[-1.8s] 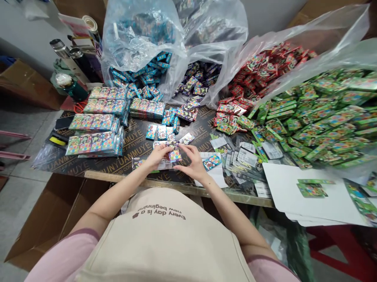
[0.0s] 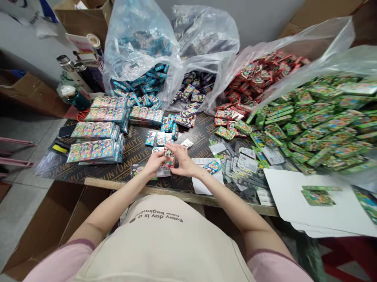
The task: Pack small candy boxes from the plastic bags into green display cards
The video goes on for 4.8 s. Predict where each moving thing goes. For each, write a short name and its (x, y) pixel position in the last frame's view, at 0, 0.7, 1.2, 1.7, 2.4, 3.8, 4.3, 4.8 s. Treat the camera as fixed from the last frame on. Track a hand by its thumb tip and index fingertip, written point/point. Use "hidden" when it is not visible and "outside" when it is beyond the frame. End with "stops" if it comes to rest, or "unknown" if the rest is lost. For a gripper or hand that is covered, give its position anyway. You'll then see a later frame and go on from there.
green display card sleeve: (152, 170) (156, 170) (154, 169) (152, 170) (154, 168) (169, 167) (170, 170) (172, 170)
red candy box: (169, 155) (176, 169) hidden hidden hidden hidden hidden hidden
green candy box: hidden (224, 133) (227, 132) (180, 158) (175, 169) hidden hidden hidden
left hand: (172, 156)/(171, 156) (163, 179)/(168, 155) (163, 177)/(168, 156) (179, 164)/(176, 163) (160, 178)/(163, 155) (169, 148)/(168, 147) (172, 153)/(171, 154) (171, 152)/(175, 153)
right hand: (171, 166)/(164, 145) (174, 183)/(172, 156) (220, 140)/(229, 128) (177, 159)/(175, 155) (176, 178)/(174, 159) (179, 147)/(179, 146) (187, 151)/(181, 149) (199, 159)/(197, 162)

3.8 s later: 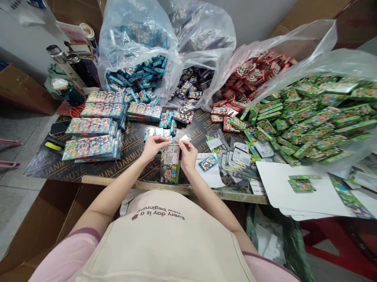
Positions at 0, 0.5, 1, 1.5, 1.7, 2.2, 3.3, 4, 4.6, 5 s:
left hand: (171, 143)/(169, 143) (174, 148)/(172, 150) (172, 148)/(176, 149) (171, 149)/(172, 151) (173, 152)/(174, 151) (176, 150)/(176, 147) (168, 154)/(172, 143) (169, 153)/(171, 151) (167, 154)/(166, 152) (169, 152)/(165, 153)
right hand: (180, 142)/(180, 142) (188, 146)/(181, 144) (198, 154)/(196, 157) (185, 143)/(188, 144) (172, 149)/(177, 148) (174, 145)/(176, 140) (196, 158)/(193, 159) (177, 151)/(175, 148) (166, 153)/(171, 152) (166, 152)/(170, 148)

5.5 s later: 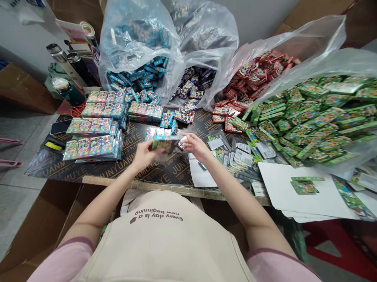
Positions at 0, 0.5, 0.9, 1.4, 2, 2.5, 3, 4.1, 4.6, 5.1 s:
green display card sleeve: (166, 143) (144, 107) stops
green display card sleeve: hidden hidden (244, 159) (244, 135) (165, 148) (162, 160) (166, 164) (171, 161) (172, 165) (171, 166)
left hand: (164, 148)/(163, 143) (151, 116)/(152, 107) (161, 125)/(160, 111) (175, 137)/(176, 136) (162, 142)/(177, 148) (167, 156)/(176, 154) (171, 156)/(176, 155) (169, 157)/(169, 151) (168, 145)/(168, 147) (173, 150)/(171, 148)
right hand: (182, 137)/(182, 138) (224, 147)/(229, 143) (238, 168)/(246, 151) (248, 119)/(247, 120) (172, 143)/(175, 133) (172, 152)/(177, 143) (173, 149)/(174, 138) (174, 160)/(173, 151) (180, 146)/(179, 144) (180, 150)/(179, 149)

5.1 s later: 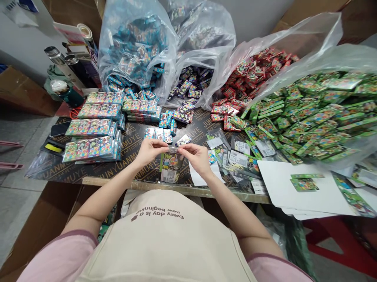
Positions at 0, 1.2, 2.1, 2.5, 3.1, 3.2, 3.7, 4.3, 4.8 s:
green display card sleeve: (170, 165) (160, 167) (155, 166) (155, 165) (150, 168) (150, 169) (149, 167) (150, 163) (150, 167)
blue candy box: (173, 127) (167, 141) (182, 161) (177, 164) hidden hidden hidden hidden hidden
purple candy box: (183, 141) (183, 141) (183, 141) (183, 141) (185, 142) (183, 150) (175, 158) (170, 158) hidden
left hand: (171, 150)/(169, 148) (157, 159)/(152, 144) (164, 176)/(171, 153) (164, 175)/(168, 149) (169, 175)/(172, 160) (176, 169)/(174, 153) (170, 162)/(168, 154) (162, 172)/(163, 148) (162, 173)/(171, 161)
right hand: (178, 149)/(178, 148) (169, 145)/(164, 129) (179, 170)/(182, 153) (175, 177)/(176, 151) (184, 140)/(182, 141) (186, 141)/(180, 150) (175, 167)/(173, 148) (168, 172)/(170, 148) (212, 118)/(221, 110)

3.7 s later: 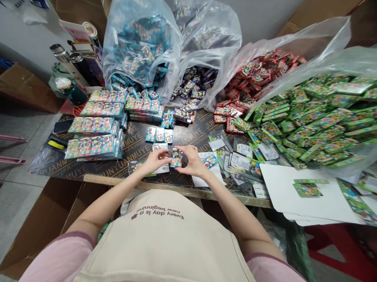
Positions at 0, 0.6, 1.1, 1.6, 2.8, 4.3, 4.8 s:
green display card sleeve: (150, 167) (151, 163) (151, 167) (151, 163) (153, 162) (149, 164) (167, 159)
red candy box: hidden hidden (226, 116) (175, 145) (173, 157) hidden hidden
left hand: (172, 162)/(170, 155) (163, 172)/(164, 148) (162, 173)/(172, 161) (172, 142)/(176, 149) (163, 169)/(163, 145) (156, 174)/(160, 151) (167, 152)/(161, 140)
right hand: (176, 168)/(175, 149) (169, 172)/(172, 148) (215, 119)/(224, 112) (181, 156)/(173, 149) (173, 164)/(177, 146) (173, 171)/(175, 154) (180, 141)/(185, 132)

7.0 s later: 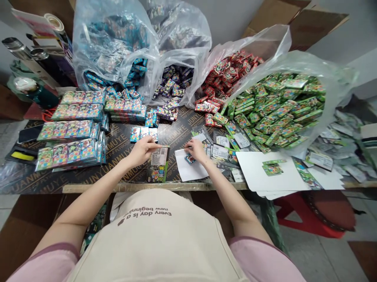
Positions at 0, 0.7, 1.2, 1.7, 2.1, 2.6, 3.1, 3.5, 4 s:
green display card sleeve: (158, 164) (158, 165) (157, 165) (147, 158) (154, 151) (156, 164) (156, 161) (155, 165) (154, 165)
left hand: (156, 147)/(163, 148) (155, 148)/(155, 149) (159, 148)/(155, 151) (144, 148)/(143, 144) (141, 150)/(142, 135) (166, 164)/(165, 145) (166, 153)/(161, 151) (157, 148)/(158, 144) (153, 149)/(156, 149)
right hand: (185, 148)/(184, 149) (161, 144)/(165, 145) (156, 147)/(161, 145) (190, 142)/(189, 139) (190, 148)/(190, 150) (190, 145)/(188, 143) (175, 148)/(174, 142) (162, 145)/(162, 138) (157, 141)/(162, 142)

